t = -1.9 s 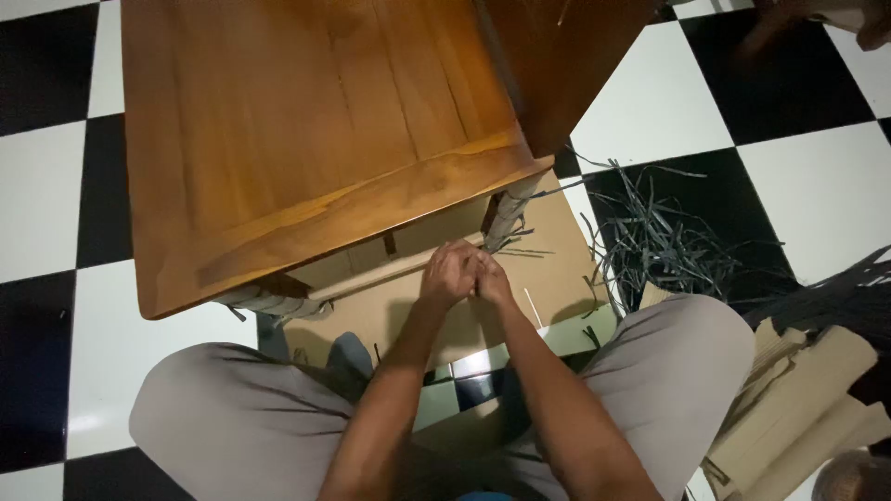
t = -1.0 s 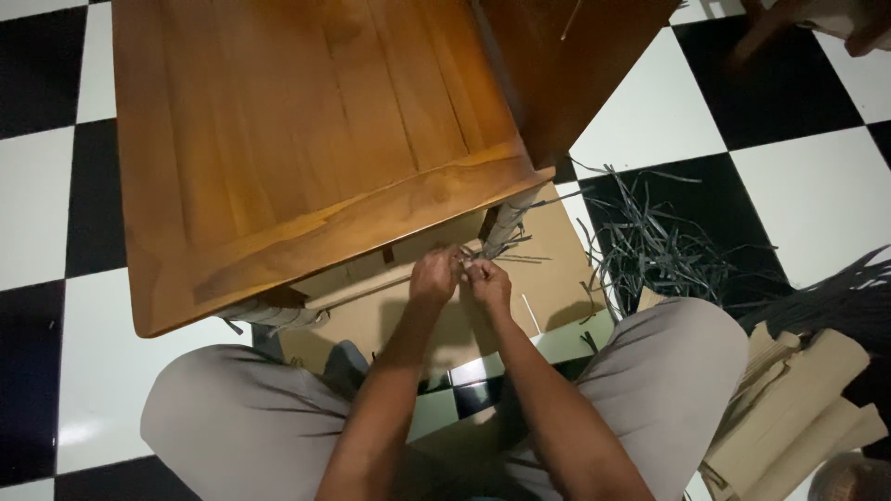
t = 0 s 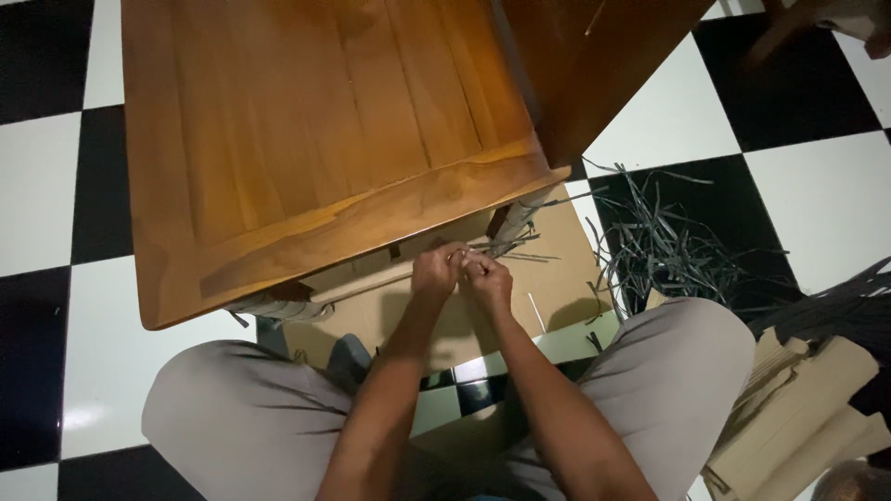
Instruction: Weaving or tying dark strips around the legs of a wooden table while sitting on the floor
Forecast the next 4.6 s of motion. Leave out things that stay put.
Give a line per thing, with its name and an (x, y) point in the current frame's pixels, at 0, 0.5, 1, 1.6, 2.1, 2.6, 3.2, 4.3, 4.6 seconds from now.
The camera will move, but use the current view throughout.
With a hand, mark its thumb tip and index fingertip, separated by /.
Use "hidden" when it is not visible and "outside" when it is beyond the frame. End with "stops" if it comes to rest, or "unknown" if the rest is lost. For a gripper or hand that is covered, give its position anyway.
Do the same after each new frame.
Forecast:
left hand: (460, 254)/(467, 250) (468, 254)/(469, 250) (461, 242)/(458, 239) (457, 252)/(454, 249) (456, 251)/(453, 260) (447, 247)/(451, 262) (473, 258)/(473, 259) (469, 255)/(471, 253) (469, 257)/(467, 252)
right hand: (467, 261)/(466, 254) (473, 263)/(471, 253) (476, 263)/(474, 252) (482, 267)/(480, 261) (481, 272)/(475, 266) (483, 273)/(474, 266) (477, 260)/(472, 248) (480, 249)/(486, 254) (475, 250)/(470, 248)

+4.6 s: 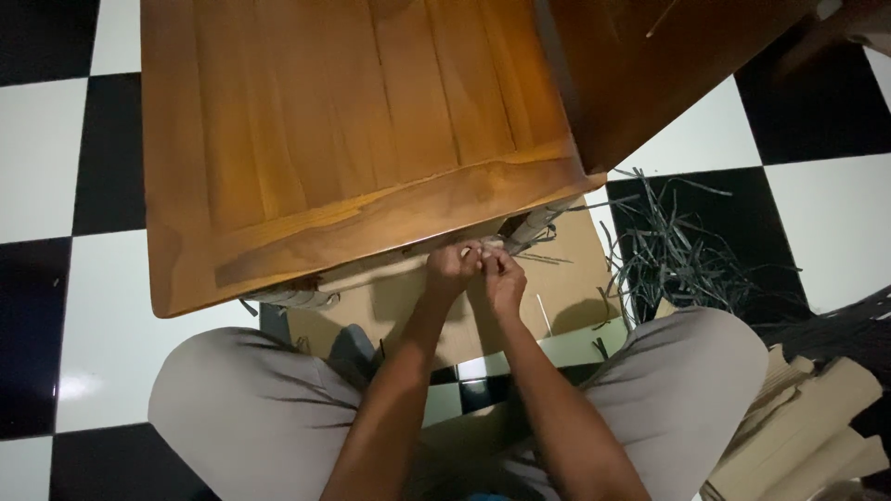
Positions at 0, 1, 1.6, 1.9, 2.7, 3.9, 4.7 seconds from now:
left hand: (477, 259)/(476, 253) (471, 251)/(480, 246) (477, 254)/(480, 251) (474, 246)/(470, 254) (469, 235)/(466, 250) (493, 293)/(504, 274) (518, 317)/(526, 310)
right hand: (484, 251)/(479, 249) (483, 261)/(478, 253) (483, 261)/(483, 252) (482, 267)/(483, 262) (480, 285)/(476, 284) (513, 294)/(506, 290) (562, 308)/(571, 301)

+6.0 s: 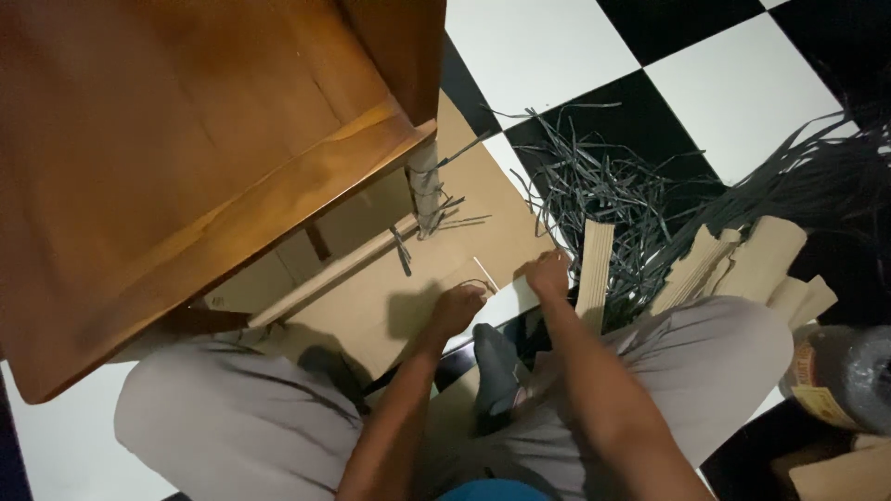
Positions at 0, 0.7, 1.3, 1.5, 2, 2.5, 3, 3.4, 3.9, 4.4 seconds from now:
dark plastic strip: hidden (532, 237) (438, 275) (427, 266) (386, 282) (359, 290) (365, 304) (363, 301) (356, 279) (366, 266)
left hand: (482, 300)/(485, 291) (475, 294)/(478, 285) (441, 264)/(440, 266) (444, 280)/(438, 276) (390, 284)/(380, 277) (336, 266)/(335, 275) (348, 265)/(345, 281) (363, 263)/(351, 266) (355, 272)/(343, 274) (359, 280)/(362, 282)
right hand: (528, 264)/(539, 258) (517, 254)/(514, 250) (456, 304)/(459, 296) (448, 288)/(443, 288) (391, 295)/(391, 297) (377, 298)/(367, 296) (375, 287)/(370, 287) (366, 286)/(361, 292) (369, 277)/(363, 287) (377, 256)/(379, 266)

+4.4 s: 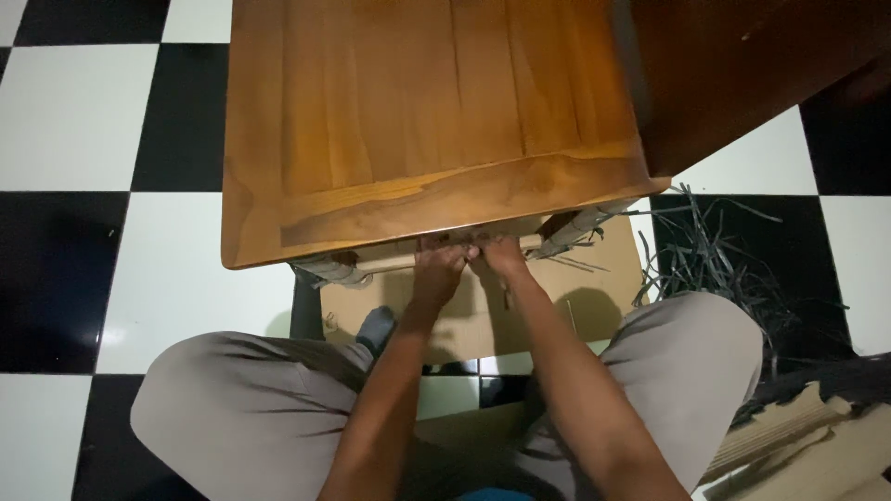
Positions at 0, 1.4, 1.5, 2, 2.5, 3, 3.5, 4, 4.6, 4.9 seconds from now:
left hand: (461, 260)/(461, 263) (467, 253)/(468, 251) (471, 249)/(469, 246) (474, 253)/(472, 251) (468, 255)/(472, 249) (482, 247)/(473, 242) (460, 251)/(454, 256) (466, 255)/(465, 251) (453, 239)/(450, 235) (455, 237)/(452, 229)
right hand: (484, 246)/(478, 255) (485, 268)/(470, 265) (464, 275)/(457, 277) (474, 268)/(471, 261) (480, 262)/(475, 252) (488, 252)/(486, 255) (473, 256)/(470, 257) (477, 253)/(475, 252) (479, 265)/(478, 262) (481, 270)/(479, 269)

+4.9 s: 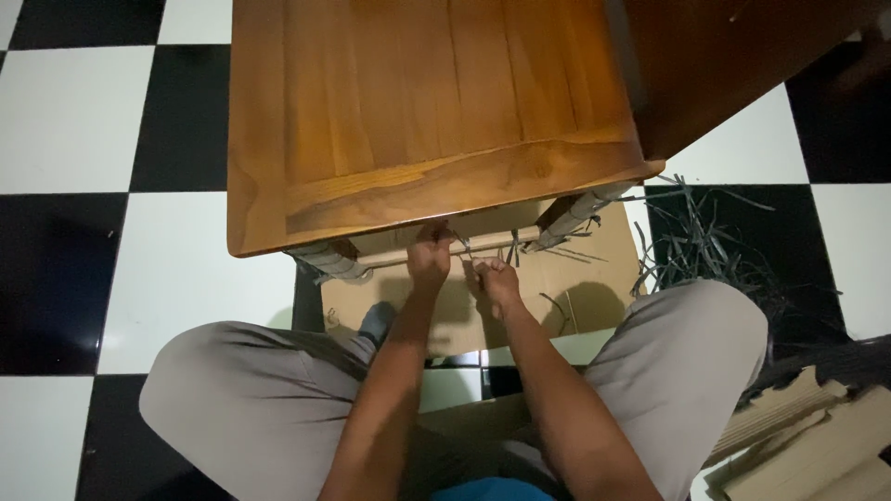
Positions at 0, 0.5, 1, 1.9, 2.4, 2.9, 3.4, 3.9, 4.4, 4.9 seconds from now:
left hand: (452, 233)/(449, 226) (470, 248)/(467, 245) (462, 240)/(463, 246) (465, 248)/(470, 243) (462, 248)/(466, 244) (465, 243)/(465, 245) (462, 246)/(455, 248) (456, 235)/(452, 239) (462, 213)/(453, 235) (502, 246)/(503, 251)
right hand: (479, 267)/(476, 266) (478, 253)/(477, 249) (470, 252)/(470, 250) (481, 248)/(480, 246) (473, 251)/(476, 254) (474, 253)/(470, 245) (470, 253)/(471, 249) (476, 264)/(470, 263) (470, 274)/(465, 276) (503, 290)/(496, 288)

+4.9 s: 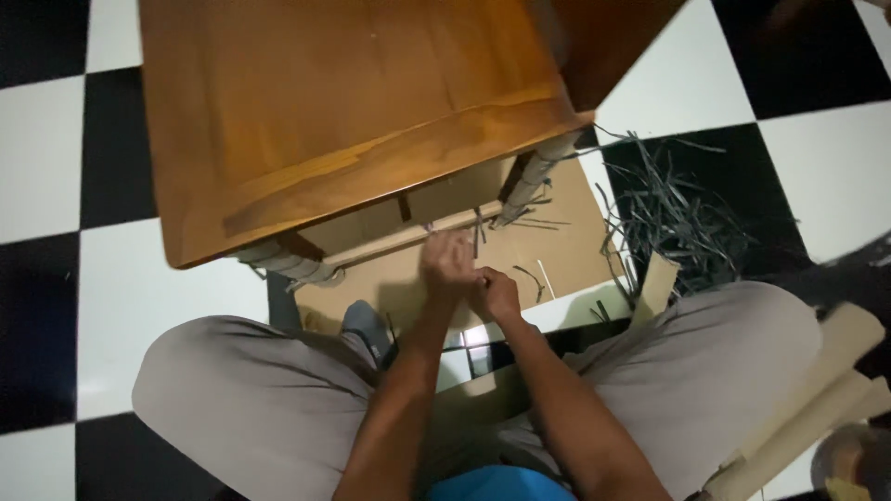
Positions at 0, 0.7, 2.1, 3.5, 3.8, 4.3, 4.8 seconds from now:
dark plastic strip: hidden hidden (455, 278) (423, 284) (420, 267) (410, 253) (416, 245)
left hand: (467, 238)/(469, 244) (536, 304)/(533, 304) (455, 271)/(449, 275) (396, 242)/(383, 239) (402, 238)/(405, 241) (409, 243)/(403, 248) (415, 246)/(407, 247)
right hand: (477, 282)/(471, 281) (577, 296)/(585, 297) (464, 285)/(456, 283) (423, 276)/(412, 265) (423, 275)/(416, 271) (427, 249)/(427, 262) (422, 237)/(433, 235)

